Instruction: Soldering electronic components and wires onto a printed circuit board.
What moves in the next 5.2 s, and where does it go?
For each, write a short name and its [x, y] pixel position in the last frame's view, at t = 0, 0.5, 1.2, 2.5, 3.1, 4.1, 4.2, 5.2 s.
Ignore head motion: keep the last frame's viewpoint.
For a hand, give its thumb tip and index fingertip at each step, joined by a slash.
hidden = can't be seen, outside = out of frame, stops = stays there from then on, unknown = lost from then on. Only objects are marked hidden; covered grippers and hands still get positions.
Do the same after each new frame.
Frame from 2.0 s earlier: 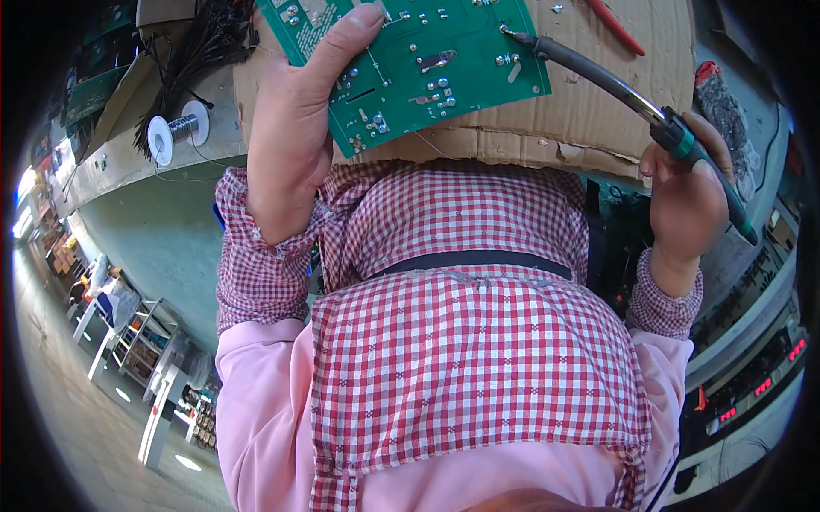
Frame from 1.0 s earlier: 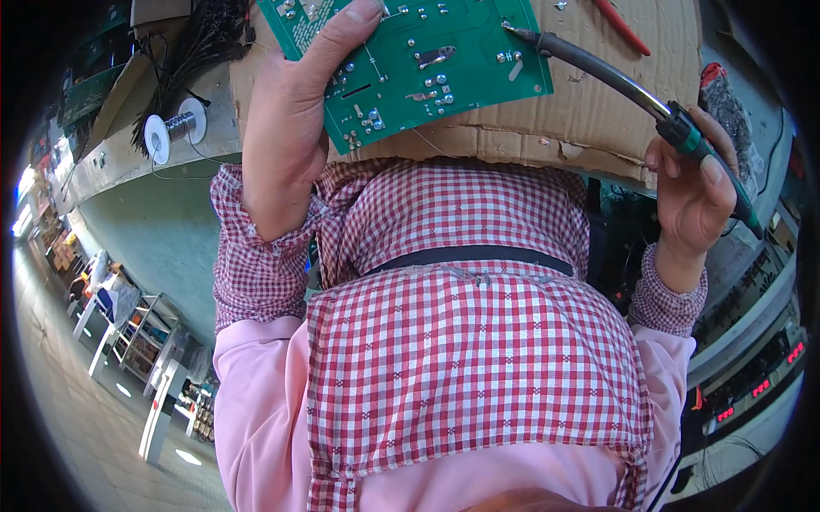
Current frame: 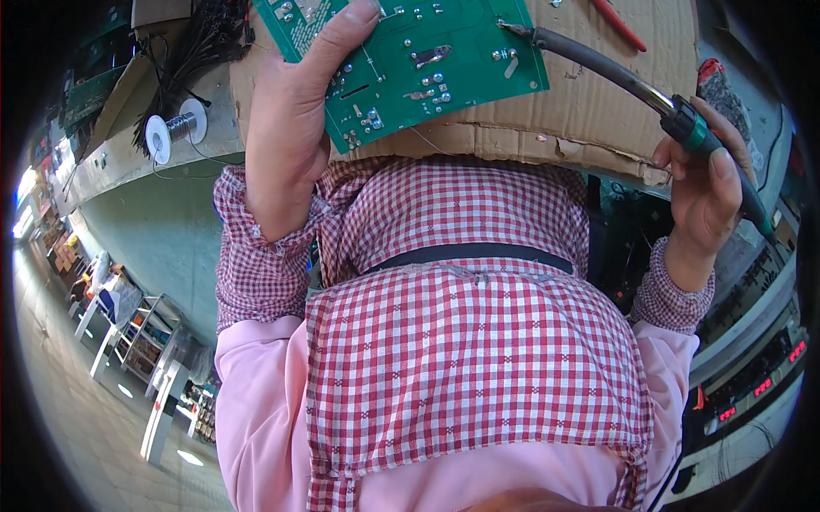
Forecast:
green printed circuit board: [404, 51] [399, 46] [401, 28] [404, 15] [392, 28] [400, 29] stops
green-handled soldering iron: [682, 122] [730, 173] [685, 136] [728, 173] [696, 159] [621, 151] [621, 151] [635, 136]
left hand: outside [229, 16]/outside [313, 3]/outside outside/[361, 13] [298, 7]/[339, 2] outside stops
right hand: [723, 163]/[691, 98] [758, 215]/[731, 132] [725, 177]/[693, 109] [768, 226]/[740, 138] [737, 208]/[707, 130] [642, 206]/[641, 138] [639, 205]/[642, 139] [675, 189]/[649, 114]

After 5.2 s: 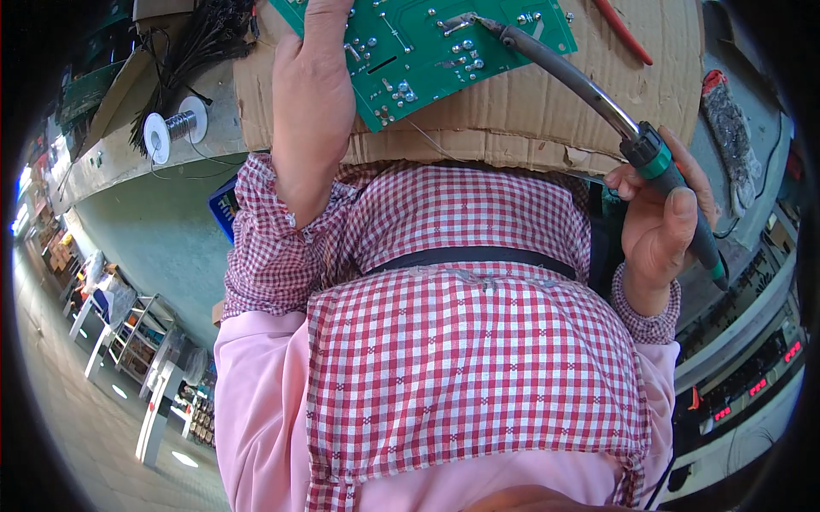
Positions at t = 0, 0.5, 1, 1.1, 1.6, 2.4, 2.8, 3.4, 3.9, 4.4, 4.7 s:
green printed circuit board: [418, 31] [418, 31] [418, 32] [418, 32] [413, 33] [423, 22] [424, 29] [424, 15] [440, 27] [443, 34] [442, 38]
green-handled soldering iron: [643, 148] [643, 150] [644, 152] [643, 153] [643, 151] [662, 167] [648, 155] [683, 195] [677, 185] [653, 171] [642, 184]
right hand: [681, 202]/[657, 127] [671, 204]/[662, 132] [674, 208]/[662, 133] [673, 210]/[661, 134] [674, 205]/[661, 133] [696, 221]/[677, 143] [681, 210]/[665, 136] [712, 255]/[701, 177] [706, 243]/[695, 165] [680, 224]/[671, 156] [646, 241]/[663, 187]

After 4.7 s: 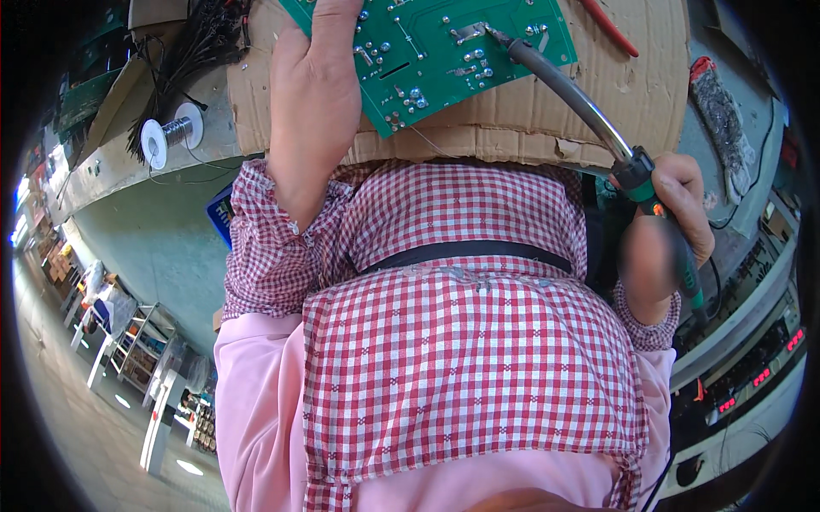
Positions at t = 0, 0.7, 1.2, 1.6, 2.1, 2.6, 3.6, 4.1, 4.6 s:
green printed circuit board: [425, 33] [436, 30] [443, 21] [440, 29] [470, 17] [456, 5] stops
green-handled soldering iron: [633, 170] [673, 199] [679, 185] [685, 181] [767, 137] [745, 87] [763, 102] stops
left hand: outside outside outside outside outside/[376, 0] [330, 16]/[329, 9] [195, 32]/[191, 20] [168, 52]/[170, 42] [158, 68]/[128, 52]
right hand: [639, 227]/[654, 172] [693, 267]/[701, 177] [716, 235]/[701, 164] [726, 228]/[697, 159] [778, 182]/[769, 155] [756, 122]/[755, 104] unknown

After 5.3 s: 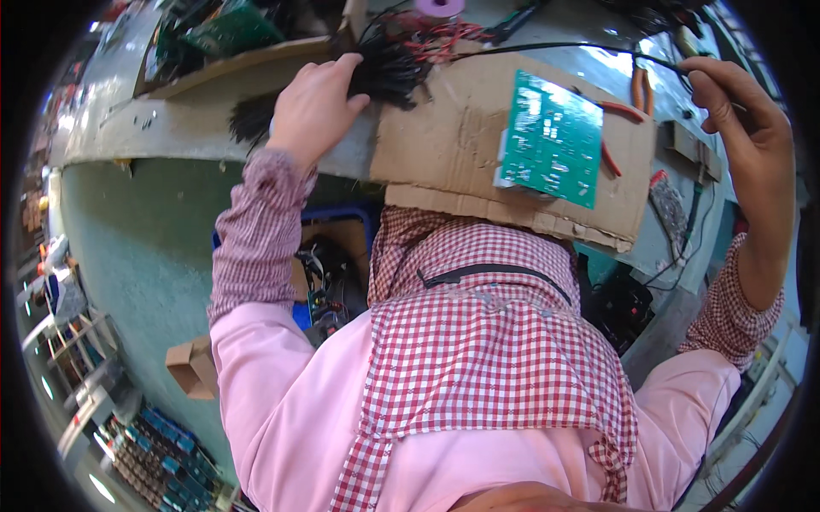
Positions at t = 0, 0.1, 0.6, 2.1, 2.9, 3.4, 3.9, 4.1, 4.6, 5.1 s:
black wires with stripped copper ends: [673, 67] [701, 104] [673, 165] [622, 326] [713, 268] [717, 279] [713, 283] [715, 283] [714, 286] [712, 279]
left hand: [365, 79]/[359, 48] [410, 64]/[406, 17] [628, 218]/[609, 253] [544, 328]/[527, 314] [626, 163]/[616, 138] [637, 243]/[634, 221] [644, 243]/[627, 238] [634, 204]/[617, 259] [649, 248]/[639, 253] [625, 240]/[647, 230]
right hand: [696, 104]/[678, 73] [721, 134]/[702, 93] [683, 225]/[666, 171] [620, 329]/[624, 317] [702, 270]/[706, 240] [702, 274]/[705, 243] [699, 279]/[711, 246] [703, 281]/[714, 248] [699, 281]/[711, 248] [700, 273]/[708, 242]

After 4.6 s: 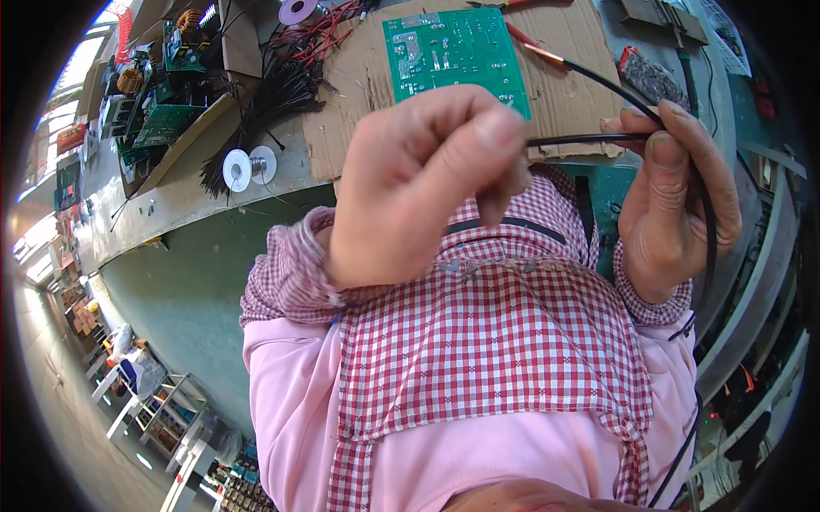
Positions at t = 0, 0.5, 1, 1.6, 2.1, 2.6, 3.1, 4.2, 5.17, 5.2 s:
green printed circuit board: [456, 61] [456, 61] [456, 61] [456, 61] [456, 61] [456, 61] [456, 61] [456, 61] [469, 79] [465, 80]
black wires with stripped copper ends: [689, 154] [690, 145] [677, 162] [673, 148] [674, 154] [673, 142] [672, 151] [716, 141] [697, 194] [696, 197]
left hand: [505, 136]/[521, 149] [508, 141]/[503, 112] [493, 125]/[474, 204] [510, 167]/[472, 91] [517, 142]/[507, 200] [514, 170]/[507, 114] [503, 120]/[504, 199] [320, 20]/[319, 34] [530, 43]/[436, 17] [527, 44]/[435, 18]
right hand: [668, 156]/[664, 94] [675, 144]/[668, 91] [658, 159]/[653, 112] [657, 144]/[641, 99] [659, 151]/[647, 108] [660, 132]/[643, 89] [662, 145]/[650, 101] [700, 118]/[691, 91] [685, 176]/[683, 154] [684, 180]/[682, 158]

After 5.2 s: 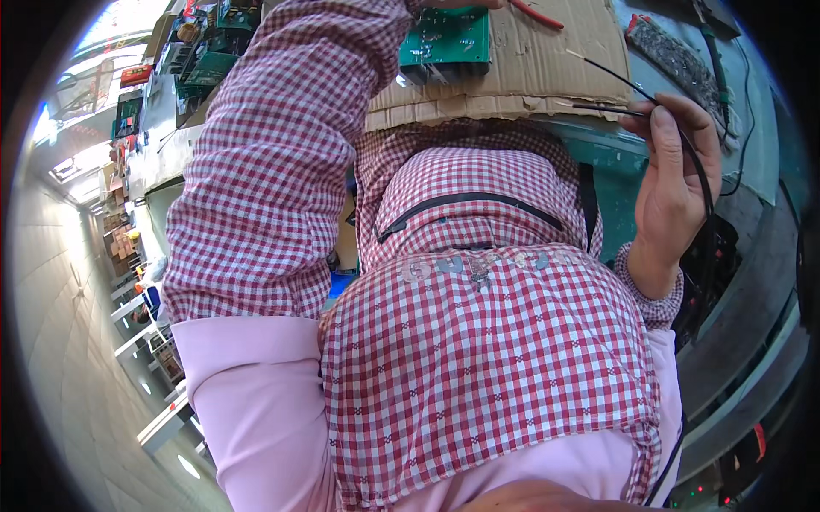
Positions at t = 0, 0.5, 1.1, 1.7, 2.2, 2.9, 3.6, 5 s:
green printed circuit board: [446, 33] [310, 38] [267, 63] [256, 71] [267, 59] [262, 56] [275, 73] [270, 79]
black wires with stripped copper ends: [687, 143] [655, 91] [262, 143] [227, 104] [235, 77] [269, 110] [386, 4] outside
left hand: [507, 2]/outside [240, 46]/[277, 6] [243, 75]/[257, 70] [223, 97]/[241, 73] [211, 98]/[237, 56] [206, 100]/[243, 39] [204, 120]/[219, 66] [233, 114]/[249, 62]
right hand: [666, 116]/[662, 93] [635, 76]/[625, 45] [263, 170]/[248, 141] [225, 141]/[211, 109] [238, 106]/[219, 77] [271, 136]/[255, 100] [381, 28]/[377, 20] [388, 4]/outside

